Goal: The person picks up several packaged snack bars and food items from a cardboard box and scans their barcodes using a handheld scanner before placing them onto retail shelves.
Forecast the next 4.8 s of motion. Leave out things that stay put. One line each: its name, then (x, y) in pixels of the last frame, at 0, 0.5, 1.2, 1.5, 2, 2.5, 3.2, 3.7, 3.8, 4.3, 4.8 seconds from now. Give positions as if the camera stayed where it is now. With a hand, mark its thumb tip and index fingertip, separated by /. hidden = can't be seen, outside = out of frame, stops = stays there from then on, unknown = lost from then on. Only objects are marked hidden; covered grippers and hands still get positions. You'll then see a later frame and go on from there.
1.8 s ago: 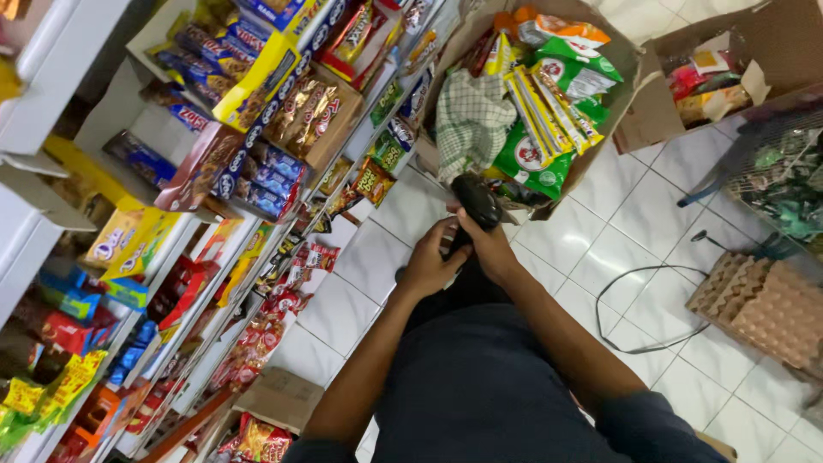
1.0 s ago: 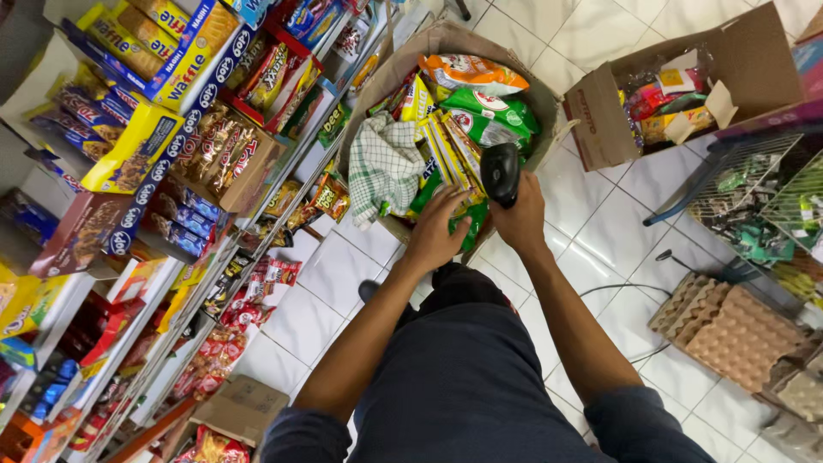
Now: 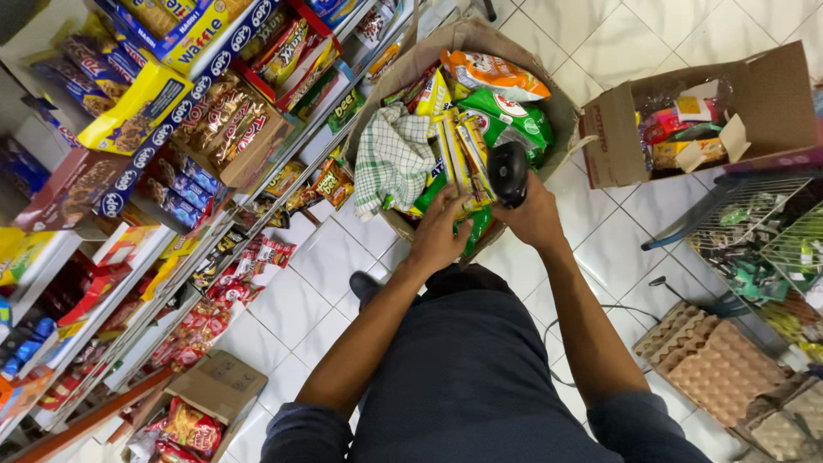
black handheld barcode scanner: (509, 174) (471, 202) (435, 192) (431, 182) (396, 204) (376, 224) (375, 231) (375, 237) (376, 238) (387, 159) (373, 209)
green and white checked cloth: (391, 158) (391, 158) (391, 158) (391, 158) (391, 158) (391, 158) (391, 158) (391, 158) (391, 158) (372, 130) (326, 156)
long yellow snack bar: (450, 157) (411, 179) (370, 213) (357, 210) (309, 198) (311, 198) (309, 214) (336, 224) (338, 224) (345, 234) (327, 211)
long yellow snack bar: (468, 159) (428, 181) (384, 195) (374, 191) (336, 195) (339, 199) (323, 220) (336, 221) (338, 220) (349, 228) (343, 217)
left hand: (471, 224)/(468, 194) (436, 197)/(433, 177) (388, 204)/(388, 197) (374, 199)/(377, 191) (322, 183)/(332, 179) (330, 190)/(335, 183) (306, 208)/(330, 180) (319, 213)/(331, 187) (321, 211)/(337, 186) (328, 218)/(343, 202) (325, 208)/(339, 200)
right hand: (494, 208)/(509, 177) (448, 241)/(454, 199) (410, 226)/(416, 206) (408, 221)/(413, 202) (399, 235)/(393, 209) (384, 254)/(387, 224) (385, 260)/(373, 230) (387, 260)/(379, 232) (388, 262)/(379, 234) (389, 182)/(397, 166) (375, 242)/(370, 216)

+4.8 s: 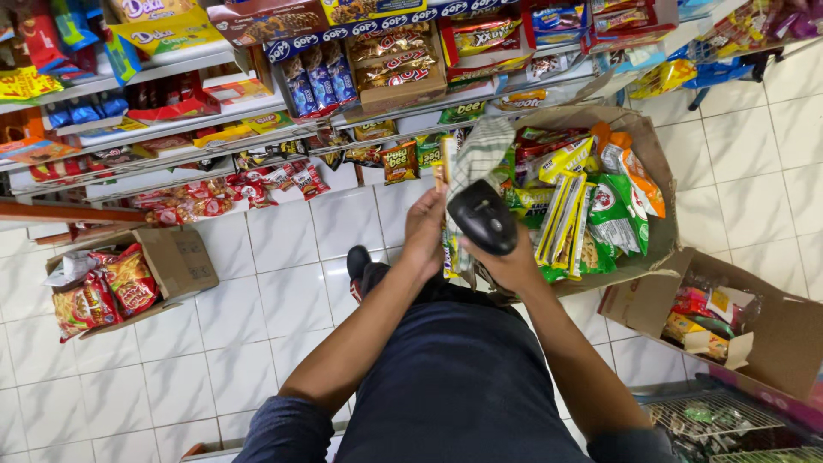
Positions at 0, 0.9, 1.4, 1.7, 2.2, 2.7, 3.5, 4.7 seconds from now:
black handheld barcode scanner: (482, 217) (428, 180) (343, 163) (318, 165) (237, 192) (233, 169) (518, 235) (284, 185)
green and white checked cloth: (481, 152) (347, 154) (247, 166) (237, 170) (146, 129) (171, 91) (452, 167) (438, 130)
long yellow snack bar: (441, 193) (353, 191) (269, 179) (180, 185) (154, 155) (165, 102) (349, 147) (199, 155)
long yellow snack bar: (450, 206) (344, 188) (191, 162) (96, 182) (79, 199) (99, 121) (330, 197) (146, 193)
left hand: (443, 189)/(456, 191) (379, 192)/(375, 177) (286, 186)/(284, 173) (175, 176)/(199, 154) (182, 177)/(176, 155) (199, 124)/(202, 117) (358, 164)/(375, 169) (230, 175)/(243, 157)
right hand: (464, 244)/(474, 221) (395, 201)/(402, 174) (315, 187)/(324, 158) (288, 193)/(300, 160) (211, 220)/(222, 201) (216, 196)/(233, 154) (480, 223)/(500, 222) (247, 206)/(262, 190)

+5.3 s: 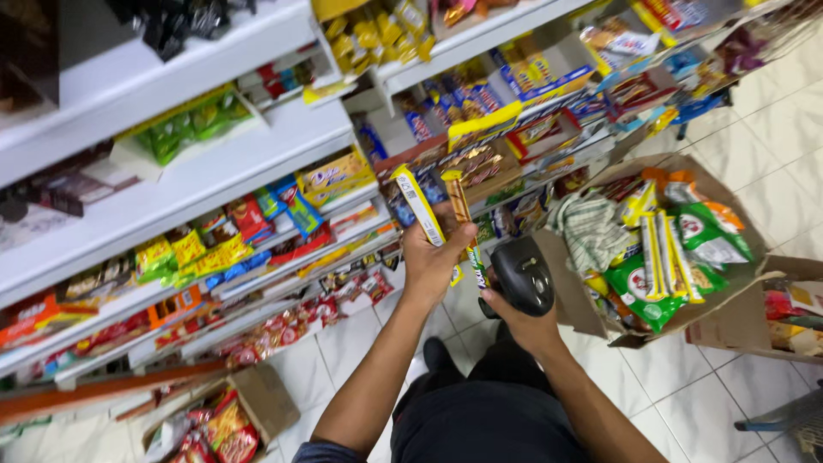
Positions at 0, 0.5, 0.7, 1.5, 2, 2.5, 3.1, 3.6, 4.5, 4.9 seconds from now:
black handheld barcode scanner: (521, 275) (610, 214) (646, 188) outside outside (715, 24) outside outside (635, 245) (627, 251)
long yellow snack bar: (422, 210) (514, 166) (538, 135) (560, 70) (582, 39) outside outside outside hidden hidden
long yellow snack bar: (467, 231) (576, 137) (622, 88) outside outside outside hidden hidden hidden hidden
left hand: (473, 228)/(461, 209) (556, 186)/(550, 157) (582, 150)/(573, 126) (555, 65)/(568, 44) (579, 27)/(581, 12) outside outside outside (621, 289)/(621, 270) (635, 279)/(625, 270)
right hand: (486, 295)/(494, 273) (566, 230)/(580, 212) (590, 202)/(611, 182) outside outside (678, 64)/(664, 19) outside outside (639, 262)/(633, 247) (677, 262)/(707, 251)

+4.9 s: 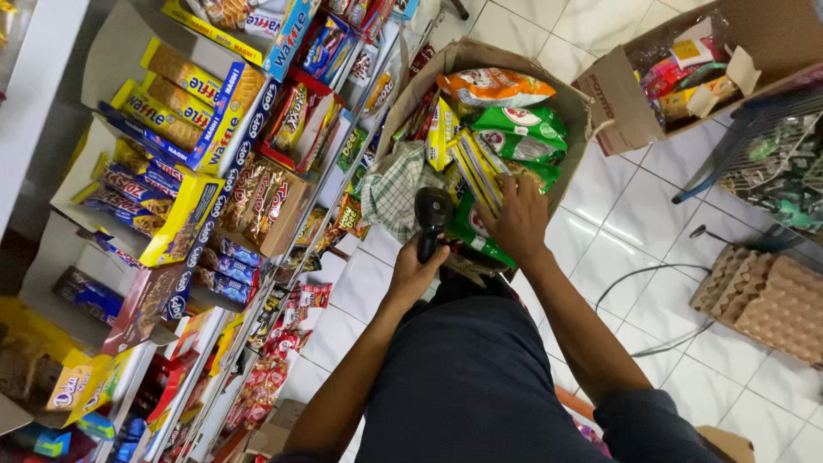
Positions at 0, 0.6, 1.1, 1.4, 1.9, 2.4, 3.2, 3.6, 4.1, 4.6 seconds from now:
black handheld barcode scanner: (432, 216) (436, 202) (399, 203) (361, 207) (293, 265) (245, 323) (262, 353) (277, 353) (249, 375) (263, 387)
pair of long yellow snack bars: (477, 174) (471, 171) (433, 188) (406, 239) (354, 277) (309, 326) (249, 382) (232, 414) stops
left hand: (447, 249)/(441, 234) (453, 238)/(446, 223) (423, 244)/(422, 218) (386, 247)/(392, 214) (329, 291)/(331, 256) (279, 340)/(277, 302) (267, 385)/(242, 364) (231, 413)/(170, 419) (234, 424)/(207, 398) (220, 428)/(221, 412)
right hand: (479, 206)/(501, 180) (477, 207)/(488, 180) (440, 226)/(447, 194) (404, 248)/(398, 223) (368, 268)/(361, 257) (316, 313)/(312, 308) (276, 384)/(261, 355) (288, 386)/(286, 370) (270, 411)/(253, 378) (273, 412)/(269, 395)

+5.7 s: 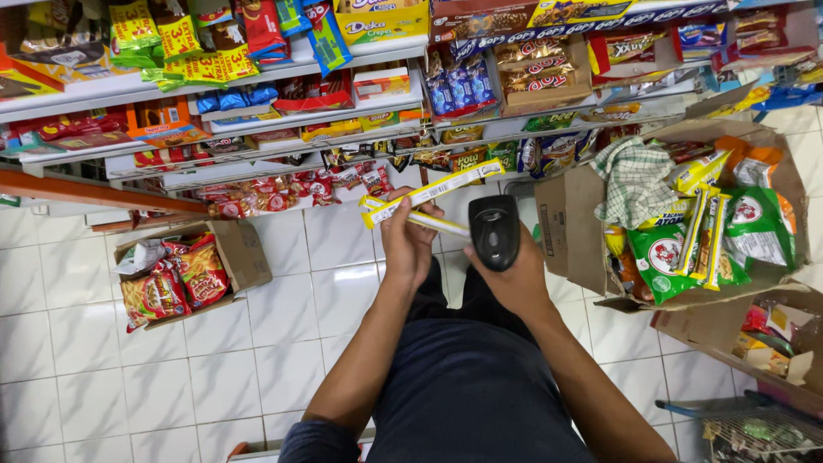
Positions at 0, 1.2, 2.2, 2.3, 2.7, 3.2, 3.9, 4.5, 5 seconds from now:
black handheld barcode scanner: (494, 231) (547, 200) (554, 217) (575, 207) (580, 216) (657, 204) outside outside outside
pair of long yellow snack bars: (427, 203) (456, 187) (460, 202) (463, 205) (489, 187) (607, 112) outside outside outside
left hand: (406, 201)/(412, 194) (432, 198)/(435, 187) (439, 200)/(444, 194) (442, 197)/(448, 193) (482, 172)/(484, 172) (613, 130)/(614, 98) outside outside outside
right hand: (467, 251)/(487, 229) (513, 213)/(517, 209) (516, 228)/(524, 231) (536, 217)/(551, 211) (528, 228)/(545, 205) (599, 198)/(623, 181) (782, 21)/outside outside outside

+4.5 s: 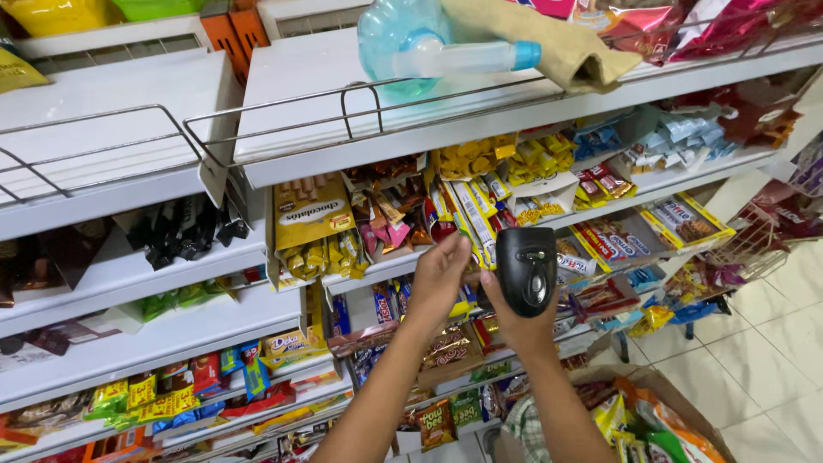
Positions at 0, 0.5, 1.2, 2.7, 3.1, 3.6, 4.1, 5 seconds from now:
black handheld barcode scanner: (526, 270) (528, 251) (527, 217) outside outside outside (569, 448) outside
green and white checked cloth: (522, 427) (522, 427) (522, 427) (522, 427) (522, 427) (522, 427) (591, 403) outside
pair of long yellow snack bars: (468, 221) (460, 208) (467, 190) hidden hidden hidden hidden hidden
bunch of long yellow snack bars: (630, 449) (630, 449) (630, 449) (630, 449) (623, 449) outside (520, 435) (540, 444)
left hand: (468, 236)/(480, 242) (457, 224)/(477, 221) (430, 218)/(460, 215) outside/(633, 459) outside outside/(613, 459) (529, 442)/(524, 424) outside
right hand: (484, 275)/(499, 263) (503, 267)/(489, 239) (513, 227)/(497, 212) outside outside outside (555, 458)/(582, 448) outside

